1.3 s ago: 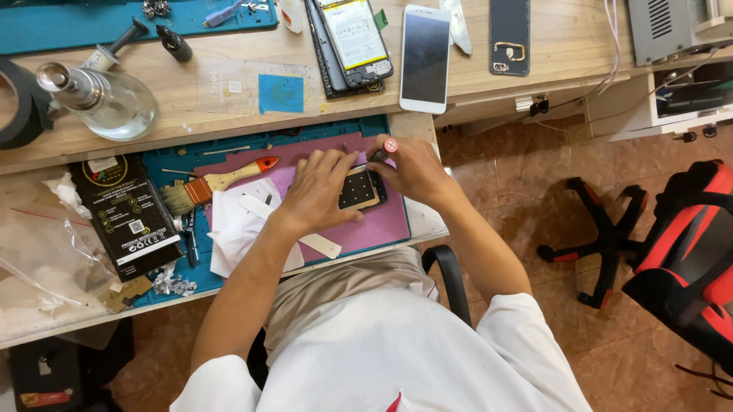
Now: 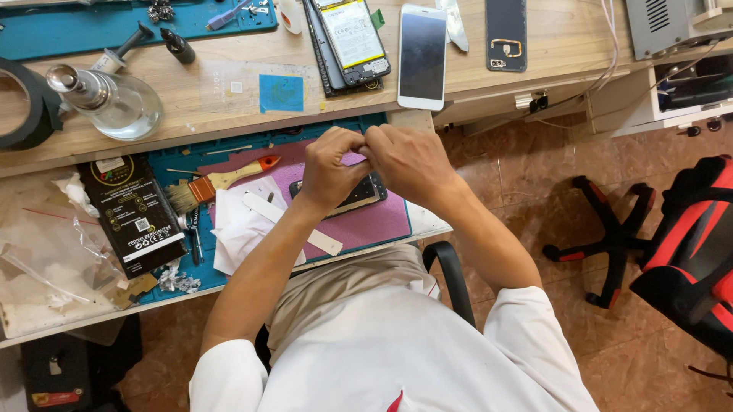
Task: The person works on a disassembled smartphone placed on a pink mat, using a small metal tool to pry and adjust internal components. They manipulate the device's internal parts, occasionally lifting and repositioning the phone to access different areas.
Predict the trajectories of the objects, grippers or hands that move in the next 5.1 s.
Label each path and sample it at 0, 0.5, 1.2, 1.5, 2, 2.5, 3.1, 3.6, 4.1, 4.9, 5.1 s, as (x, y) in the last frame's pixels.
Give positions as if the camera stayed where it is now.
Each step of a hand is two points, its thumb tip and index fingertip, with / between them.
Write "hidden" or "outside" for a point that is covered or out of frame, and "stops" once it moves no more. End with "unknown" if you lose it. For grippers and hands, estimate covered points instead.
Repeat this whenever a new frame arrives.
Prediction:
small dark precision screwdriver: (366, 151) (368, 154) (370, 157) (375, 156) (389, 156) (395, 155) (384, 154) (384, 155) (385, 154) (391, 154) (399, 154)
left hand: (375, 147)/(368, 154) (363, 207)/(356, 170) (363, 210)/(358, 170) (363, 211)/(358, 171) (365, 210)/(357, 168) (366, 210)/(357, 169) (364, 212)/(358, 169) (363, 211)/(357, 170) (364, 216)/(357, 169) (363, 216)/(356, 166) (356, 212)/(349, 163)
right hand: (368, 147)/(376, 150) (375, 152)/(369, 152) (377, 150)/(370, 143) (379, 159)/(365, 144) (387, 158)/(385, 148) (394, 158)/(399, 153) (379, 155)/(372, 146) (385, 161)/(371, 142) (378, 162)/(375, 139) (386, 157)/(384, 145) (393, 159)/(393, 148)

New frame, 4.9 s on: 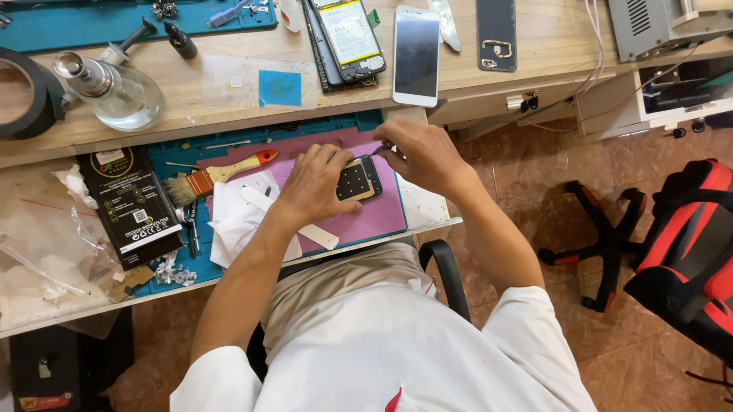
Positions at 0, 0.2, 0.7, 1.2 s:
small dark precision screwdriver: (386, 147) (393, 146) (390, 167) (380, 172)
left hand: (358, 209)/(351, 160) (352, 205)/(345, 157) (345, 202)/(338, 156) (346, 200)/(337, 156)
right hand: (381, 150)/(378, 137) (388, 151)/(387, 140) (383, 168)/(385, 164) (373, 179)/(374, 169)

